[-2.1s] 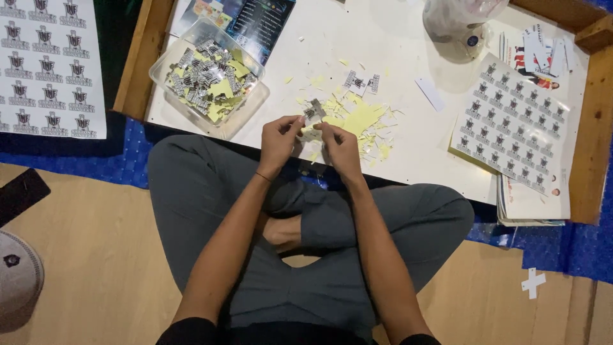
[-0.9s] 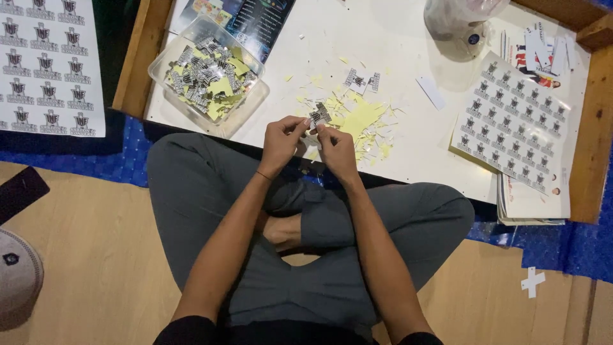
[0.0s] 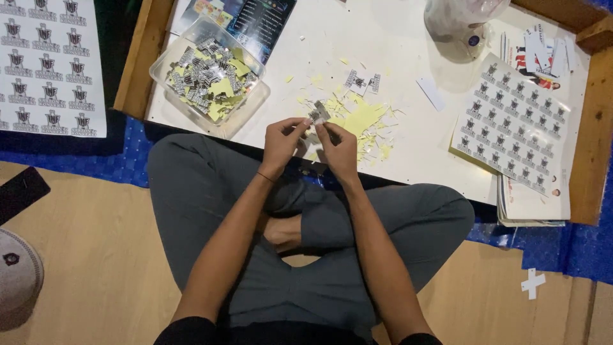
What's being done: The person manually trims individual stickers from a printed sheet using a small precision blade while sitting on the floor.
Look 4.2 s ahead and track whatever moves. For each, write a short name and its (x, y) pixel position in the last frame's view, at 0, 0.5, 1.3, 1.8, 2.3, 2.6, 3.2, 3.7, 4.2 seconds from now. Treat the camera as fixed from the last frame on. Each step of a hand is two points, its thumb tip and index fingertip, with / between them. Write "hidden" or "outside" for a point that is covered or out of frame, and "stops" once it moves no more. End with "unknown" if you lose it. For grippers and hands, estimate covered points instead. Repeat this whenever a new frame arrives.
black-and-white logo sticker: (319, 114) (314, 119) (310, 115) stops
right hand: (318, 126)/(316, 129) (321, 125)/(319, 129) (321, 124)/(314, 141) (321, 125)/(315, 137) (318, 127)/(315, 143) (322, 123)/(322, 150) stops

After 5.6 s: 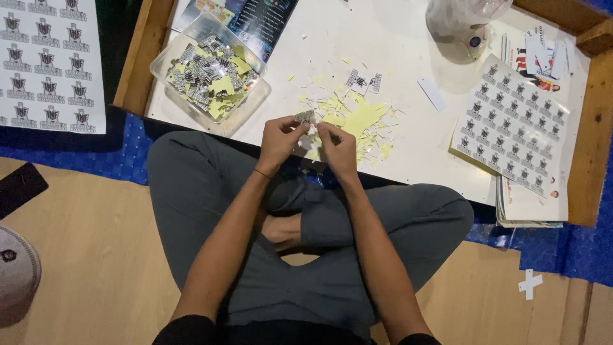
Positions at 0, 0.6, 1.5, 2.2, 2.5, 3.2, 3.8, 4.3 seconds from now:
black-and-white logo sticker: (306, 119) (310, 114) (314, 118) (314, 118) (312, 117) (299, 117) (307, 130) (314, 130)
left hand: (309, 125)/(304, 129) (302, 119)/(307, 128) (307, 122)/(310, 125) (308, 123)/(309, 126) (305, 123)/(307, 119) (306, 122)/(305, 111) (305, 123)/(304, 113) (312, 123)/(307, 118)

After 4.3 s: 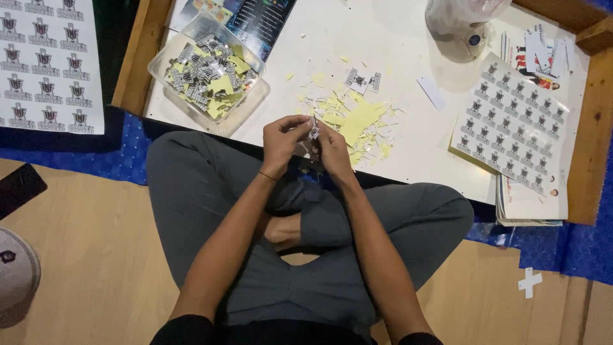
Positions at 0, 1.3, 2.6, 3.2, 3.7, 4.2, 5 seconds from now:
black-and-white logo sticker: (313, 130) (318, 129) (321, 128) (321, 121) (319, 119) (311, 123) (315, 127)
small black cutting tool: (316, 130) (321, 126) (339, 124) (331, 127) (330, 128) (332, 127) (325, 129)
left hand: (312, 123)/(306, 118) (319, 125)/(313, 120) (320, 129)/(313, 123) (311, 117)/(309, 117) (314, 123)/(310, 121) (316, 124)/(314, 128) (322, 130)/(317, 126)
right hand: (321, 127)/(309, 122) (328, 124)/(315, 115) (331, 119)/(328, 121) (320, 126)/(320, 128) (319, 126)/(319, 127) (323, 124)/(321, 127) (329, 121)/(315, 114)

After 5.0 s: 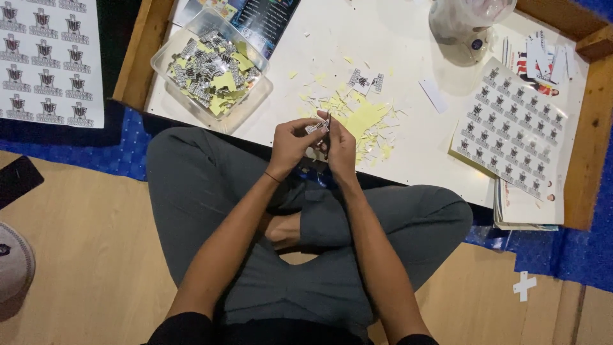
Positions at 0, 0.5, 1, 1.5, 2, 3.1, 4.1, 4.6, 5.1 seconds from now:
left hand: (325, 130)/(320, 125) (321, 127)/(321, 124) (321, 127)/(319, 124) (320, 128)/(320, 127) (319, 129)/(320, 128) (322, 131)/(323, 130) (320, 127)/(317, 129) (319, 131)/(315, 130) (315, 123)/(313, 133)
right hand: (333, 121)/(319, 114) (334, 121)/(319, 113) (333, 121)/(317, 113) (334, 121)/(318, 114) (335, 121)/(319, 114) (333, 122)/(318, 122) (331, 123)/(316, 126) (330, 125)/(317, 134) (328, 128)/(317, 132)

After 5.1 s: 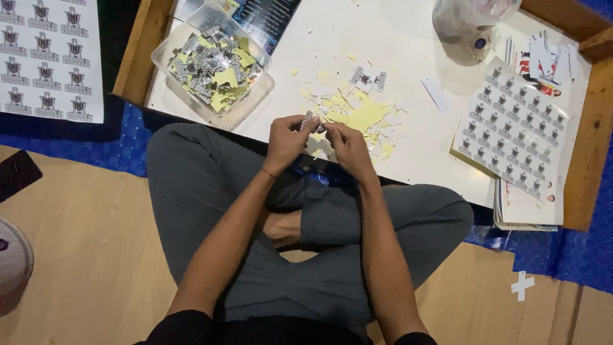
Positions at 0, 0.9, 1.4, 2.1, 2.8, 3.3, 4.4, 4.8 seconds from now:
black-and-white logo sticker: (310, 122) (312, 123) (309, 118) (313, 119) (314, 120) (303, 121) (309, 108) (314, 111)
right hand: (330, 125)/(319, 129) (327, 126)/(318, 134) (332, 123)/(319, 120) (327, 125)/(317, 117) (327, 123)/(314, 140) (321, 123)/(324, 116) (343, 114)/(312, 125) (348, 118)/(318, 138)

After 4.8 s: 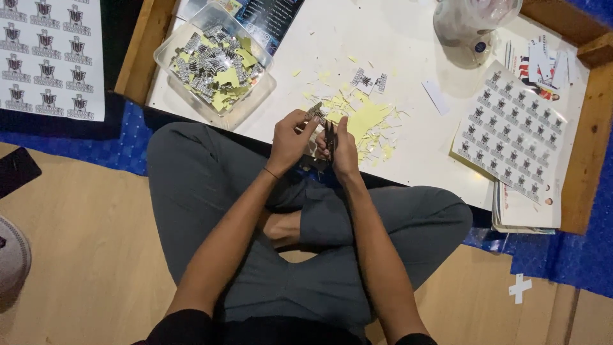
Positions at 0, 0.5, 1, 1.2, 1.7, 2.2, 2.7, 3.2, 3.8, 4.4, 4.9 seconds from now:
right hand: (348, 118)/(318, 138) (331, 121)/(312, 123) (325, 121)/(316, 142) (324, 118)/(316, 141) (325, 121)/(315, 138) (322, 123)/(312, 135) (322, 124)/(319, 126) (321, 127)/(314, 126) (324, 125)/(322, 146) (321, 125)/(324, 149) (324, 125)/(315, 139)

